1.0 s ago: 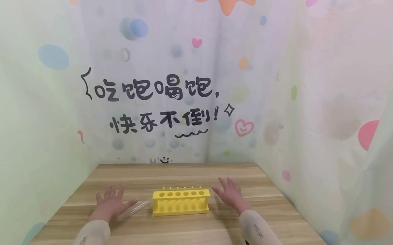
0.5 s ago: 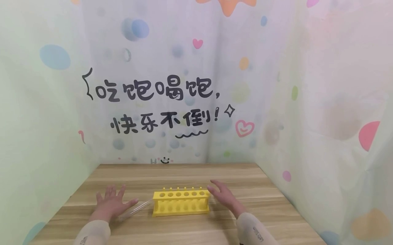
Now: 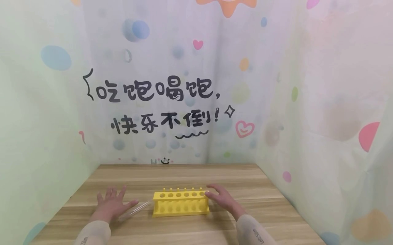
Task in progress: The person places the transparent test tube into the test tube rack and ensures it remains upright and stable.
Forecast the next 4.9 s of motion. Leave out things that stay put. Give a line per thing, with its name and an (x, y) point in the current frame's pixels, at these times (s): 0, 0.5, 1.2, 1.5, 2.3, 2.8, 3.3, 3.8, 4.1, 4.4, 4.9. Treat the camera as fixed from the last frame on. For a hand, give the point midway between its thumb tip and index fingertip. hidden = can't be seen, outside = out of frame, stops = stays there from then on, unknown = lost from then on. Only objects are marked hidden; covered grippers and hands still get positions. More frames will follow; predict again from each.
transparent test tube: (135, 210) (135, 210) (135, 210) (135, 210) (135, 210) (135, 210) (136, 210) (136, 210) (136, 210) (138, 208) (143, 198)

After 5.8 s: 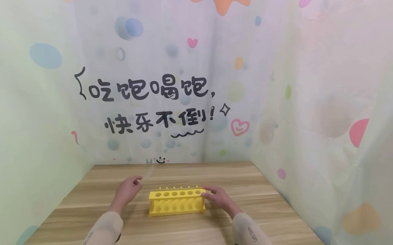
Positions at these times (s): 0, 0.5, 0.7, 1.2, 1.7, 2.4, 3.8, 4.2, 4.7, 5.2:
transparent test tube: (141, 182) (143, 174) (145, 171) (150, 167) (154, 165) (155, 167) (156, 175) (156, 178) (156, 181) (157, 185)
left hand: (142, 181) (146, 174) (147, 171) (150, 164) (155, 159) (157, 164) (157, 173) (157, 176) (157, 179) (157, 182)

